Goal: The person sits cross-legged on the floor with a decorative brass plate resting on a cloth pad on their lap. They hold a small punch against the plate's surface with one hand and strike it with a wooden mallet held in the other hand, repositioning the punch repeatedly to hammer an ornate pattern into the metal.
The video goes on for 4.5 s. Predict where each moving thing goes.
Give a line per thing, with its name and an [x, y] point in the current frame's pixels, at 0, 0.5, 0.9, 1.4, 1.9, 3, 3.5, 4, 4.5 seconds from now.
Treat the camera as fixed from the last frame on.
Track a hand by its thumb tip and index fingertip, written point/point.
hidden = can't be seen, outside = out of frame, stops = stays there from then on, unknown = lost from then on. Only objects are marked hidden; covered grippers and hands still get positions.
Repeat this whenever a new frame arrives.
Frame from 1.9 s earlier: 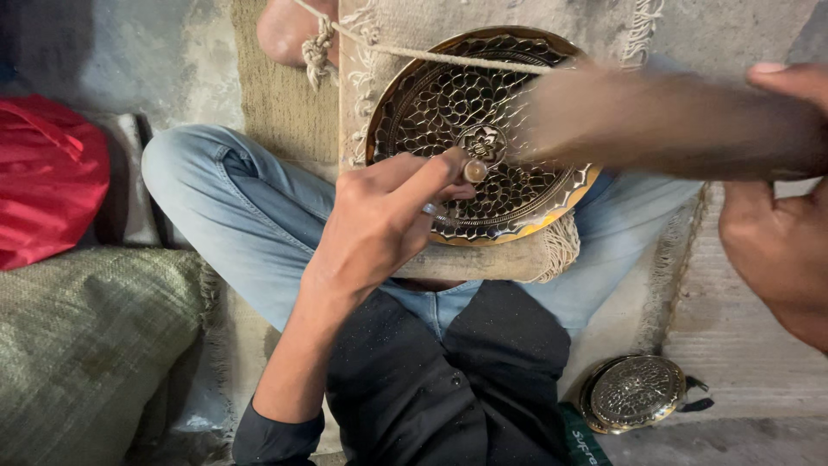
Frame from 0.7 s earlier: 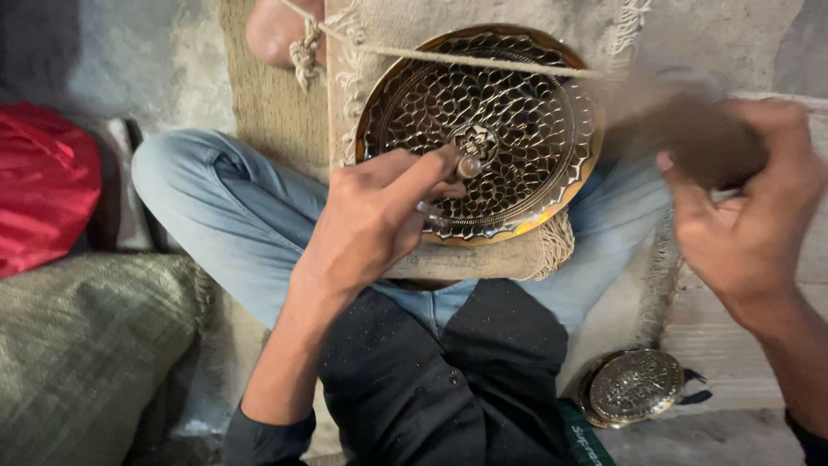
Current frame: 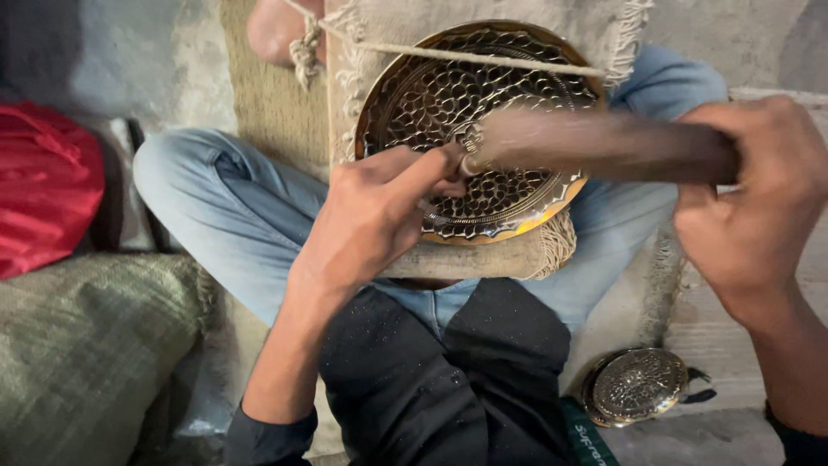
wooden mallet stick: [605, 144] [684, 133] [584, 155] [749, 106] [767, 161] [575, 152] [569, 152] [655, 138] [723, 90]
small metal punch: [467, 166] [475, 163] [461, 166] [480, 164] [363, 164] [423, 178] [428, 174] [429, 175] [419, 178]
left hand: [416, 205]/[454, 154] [412, 203]/[453, 162] [413, 197]/[457, 150] [415, 197]/[461, 153] [408, 181]/[392, 156] [403, 209]/[418, 161] [402, 214]/[420, 159] [403, 214]/[420, 162] [400, 207]/[413, 168]
right hand: [675, 157]/[701, 133] [671, 160]/[698, 137] [661, 169]/[684, 145] [665, 175]/[689, 158] [677, 181]/[734, 150] [709, 166]/[685, 98] [684, 178]/[665, 122] [674, 175]/[679, 114] [696, 172]/[713, 122]

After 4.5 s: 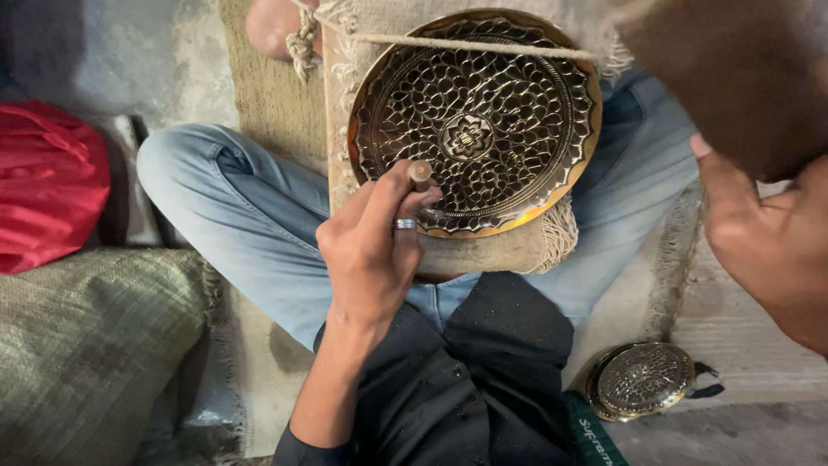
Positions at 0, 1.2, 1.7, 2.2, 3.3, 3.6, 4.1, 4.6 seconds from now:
wooden mallet stick: [731, 78] [564, 140] [618, 104] [579, 117] [661, 67] [763, 67] [709, 72] [590, 112]
small metal punch: [419, 172] [412, 170] [412, 157] [406, 155] [416, 152] [417, 147] [404, 148] [414, 151]
left hand: [401, 202]/[412, 162] [403, 189]/[406, 157] [386, 198]/[406, 146] [389, 191]/[401, 144] [387, 188]/[406, 144] [378, 203]/[403, 139] [388, 172]/[400, 136] [382, 188]/[405, 144]
right hand: [703, 163]/[720, 111] [685, 162]/[670, 108] [699, 126]/[723, 85] [696, 151]/[681, 88] [672, 159]/[704, 102] [662, 121]/[699, 77] [687, 154]/[730, 109] [701, 143]/[715, 98]

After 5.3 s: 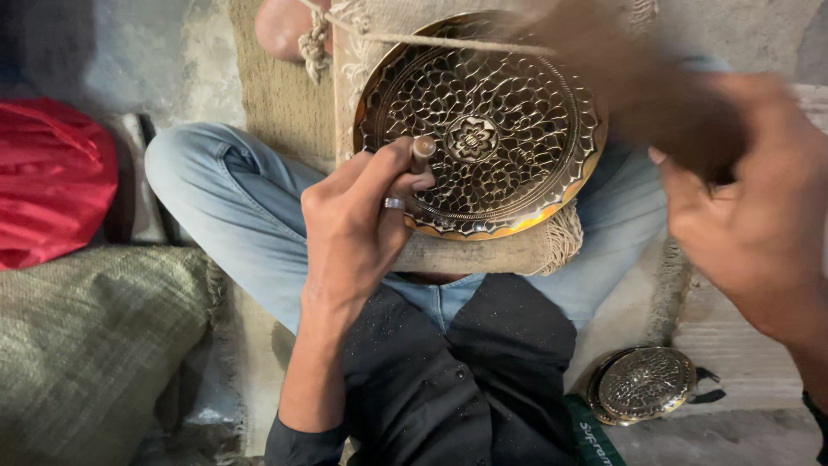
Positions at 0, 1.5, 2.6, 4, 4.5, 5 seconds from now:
wooden mallet stick: [634, 84] [571, 143] [629, 118] [634, 98] [554, 137] [577, 142]
small metal punch: [422, 149] [422, 152] [435, 144] [437, 133] [423, 131] [430, 135]
left hand: [394, 187]/[413, 148] [391, 185]/[420, 141] [391, 178]/[421, 140] [384, 176]/[420, 129] [388, 168]/[419, 131] [378, 176]/[416, 130]
right hand: [662, 151]/[668, 85] [671, 165]/[678, 115] [662, 164]/[704, 133] [644, 172]/[691, 138] [649, 174]/[669, 129] [655, 179]/[677, 142]

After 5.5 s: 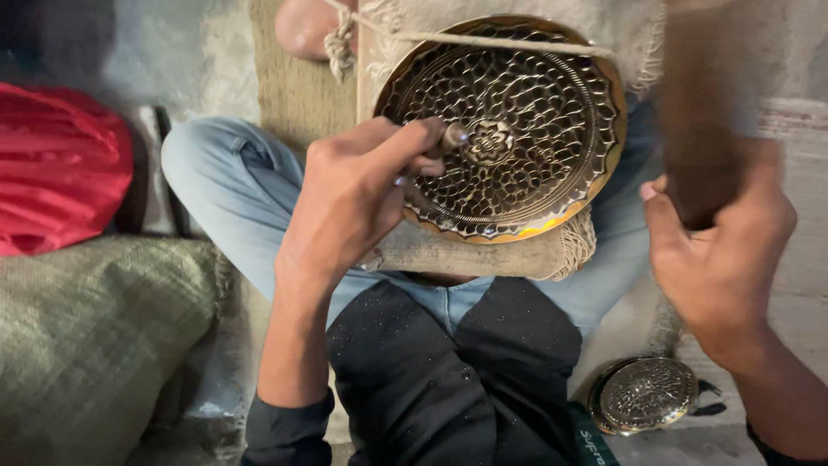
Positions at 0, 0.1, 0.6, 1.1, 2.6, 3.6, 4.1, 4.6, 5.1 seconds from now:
wooden mallet stick: [701, 110] [583, 147] [651, 129] [755, 95] [589, 149] [764, 233] [742, 100] [732, 18] outside
small metal punch: [453, 136] [447, 138] [450, 139] [452, 132] [447, 134] [238, 112] outside [379, 61] [381, 69]
large ornate brass plate: [498, 131] [498, 131] [498, 131] [498, 131] [498, 131] [498, 131] [498, 131] [481, 140] [494, 141]
knotted beige rope: [448, 39] [448, 39] [448, 39] [448, 39] [448, 39] [448, 39] [448, 39] [450, 47] [454, 64]
left hand: [391, 179]/[432, 136] [390, 180]/[434, 134] [389, 180]/[435, 134] [394, 171]/[433, 130] [386, 174]/[430, 130] [296, 119]/[284, 103] [329, 47]/[312, 6] [374, 94]/[391, 43] [380, 111]/[390, 65]
right hand: [653, 189]/[693, 148] [655, 194]/[691, 151] [655, 196]/[689, 160] [657, 179]/[723, 135] [668, 203]/[686, 162] [661, 233]/[711, 212] [603, 202]/[642, 174] [579, 141]/[625, 110] [579, 137]/[615, 64]

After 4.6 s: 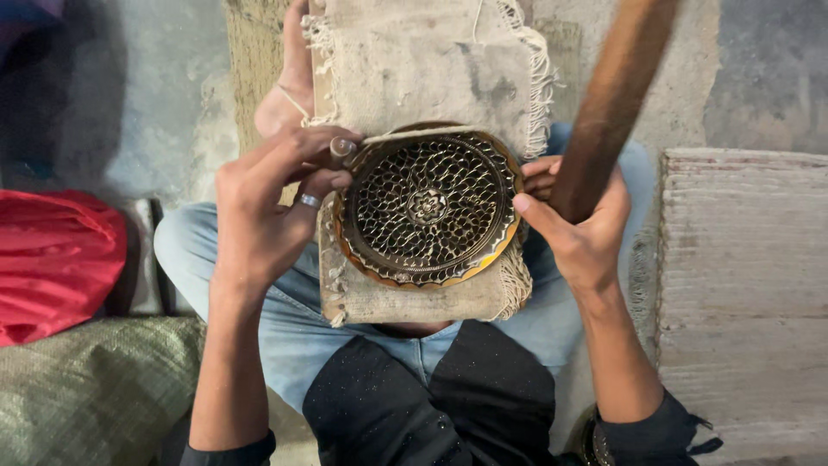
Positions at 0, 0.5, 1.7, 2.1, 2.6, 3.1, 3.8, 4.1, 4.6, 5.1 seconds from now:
wooden mallet stick: [617, 97] [561, 79] [658, 107] [712, 270] [706, 299] [692, 265] [605, 211] [571, 213] [631, 198] [689, 194]
small metal punch: [342, 149] [344, 155] [333, 182] [284, 210] [402, 219] [478, 227] [485, 226] stops
knotted beige rope: [395, 136] [402, 147] [405, 179] [400, 166] stops
left hand: [340, 175]/[349, 135] [346, 187]/[351, 152] [340, 202]/[335, 169] [329, 212]/[305, 185] [426, 226]/[413, 214] [418, 256]/[464, 217] [429, 250]/[464, 215] stops
right hand: [522, 198]/[555, 170] [520, 194]/[538, 136] [578, 182]/[613, 154] [657, 253]/[702, 241] [610, 278]/[646, 261] [624, 275]/[650, 253] [626, 208]/[657, 172] [615, 211]/[628, 168] [630, 218]/[634, 190] [623, 210]/[642, 177]

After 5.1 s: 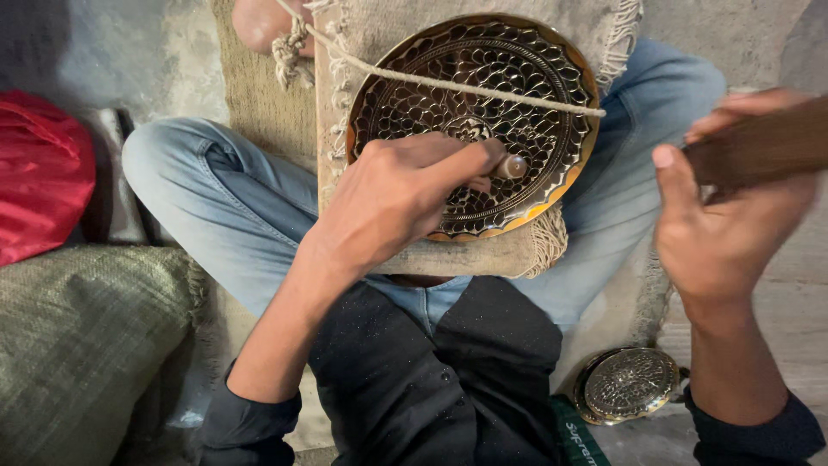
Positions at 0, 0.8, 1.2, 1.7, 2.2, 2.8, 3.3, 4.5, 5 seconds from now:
wooden mallet stick: [763, 145] [639, 158] [746, 147] [733, 228] [731, 145] [589, 106] [603, 115] [591, 118] [777, 64]
small metal punch: [510, 167] [511, 169] [514, 172] [386, 148] [455, 155] [447, 155] [442, 153] stops
left hand: [438, 190]/[485, 156] [432, 197]/[497, 149] [436, 191]/[498, 149] [432, 165]/[415, 133] [422, 184]/[446, 136] [418, 182]/[441, 132] [413, 186]/[435, 140] [414, 195]/[437, 148] [408, 194]/[431, 143]
right hand: [672, 158]/[710, 120] [679, 179]/[691, 138] [669, 177]/[683, 137] [663, 211]/[740, 186] [626, 194]/[659, 175] [730, 118]/[691, 45] [708, 111]/[705, 67] [706, 135]/[684, 85] [669, 142]/[705, 66]

